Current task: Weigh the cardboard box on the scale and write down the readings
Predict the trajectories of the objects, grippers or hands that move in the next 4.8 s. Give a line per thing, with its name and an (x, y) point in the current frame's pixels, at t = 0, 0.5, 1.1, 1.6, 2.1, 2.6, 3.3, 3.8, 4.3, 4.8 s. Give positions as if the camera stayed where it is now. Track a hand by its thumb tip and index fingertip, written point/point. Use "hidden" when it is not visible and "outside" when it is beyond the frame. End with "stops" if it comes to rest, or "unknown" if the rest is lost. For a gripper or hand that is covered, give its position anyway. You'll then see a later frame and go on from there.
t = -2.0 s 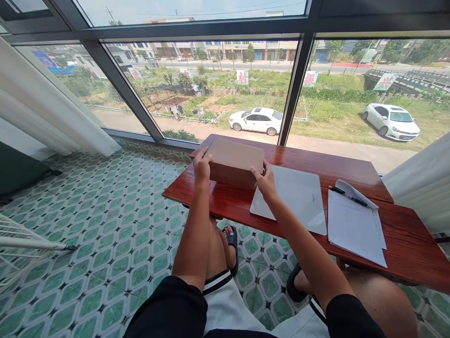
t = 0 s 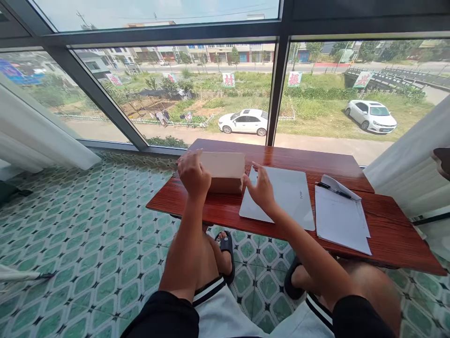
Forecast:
black pen: (334, 191) (334, 191) (334, 191) (334, 191) (334, 191) (332, 189) (341, 184) (389, 206) (378, 200) (375, 200)
left hand: (200, 164)/(202, 149) (252, 179)/(257, 174) (290, 204)/(301, 202) (353, 244)/(365, 241) (355, 254)/(357, 250) (357, 257)/(361, 250) stops
right hand: (245, 176)/(251, 164) (279, 195)/(280, 199) (330, 182)/(327, 181) (349, 195)/(347, 193) (343, 195)/(347, 192) (342, 196)/(345, 195) (352, 195)/(350, 195) (359, 193)/(362, 196) (349, 195)/(355, 204) (348, 195)/(353, 204)

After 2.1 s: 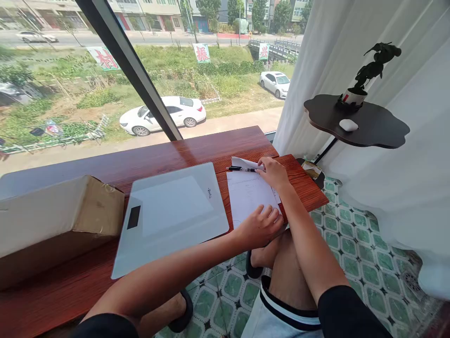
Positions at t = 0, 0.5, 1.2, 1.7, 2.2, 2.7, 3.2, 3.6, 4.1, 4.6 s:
black pen: (243, 169) (243, 170) (249, 162) (284, 169) (278, 166) stops
right hand: (257, 171)/(259, 166) (257, 172)/(259, 170) (263, 168)/(263, 168) (265, 165)/(269, 166) (260, 169)/(268, 175) stops

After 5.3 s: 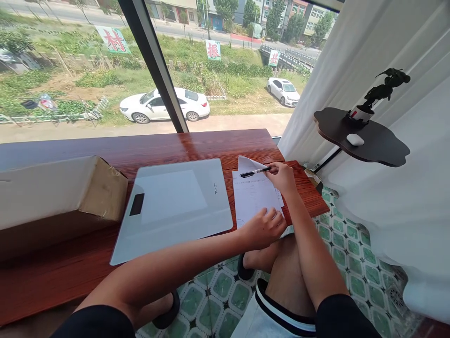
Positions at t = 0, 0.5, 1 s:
black pen: (256, 172) (247, 172) (241, 173)
left hand: (278, 232)/(280, 223) (274, 229)/(275, 226) (275, 230)/(272, 228)
right hand: (265, 173)/(266, 168) (257, 176)/(258, 172) (249, 167)/(252, 170)

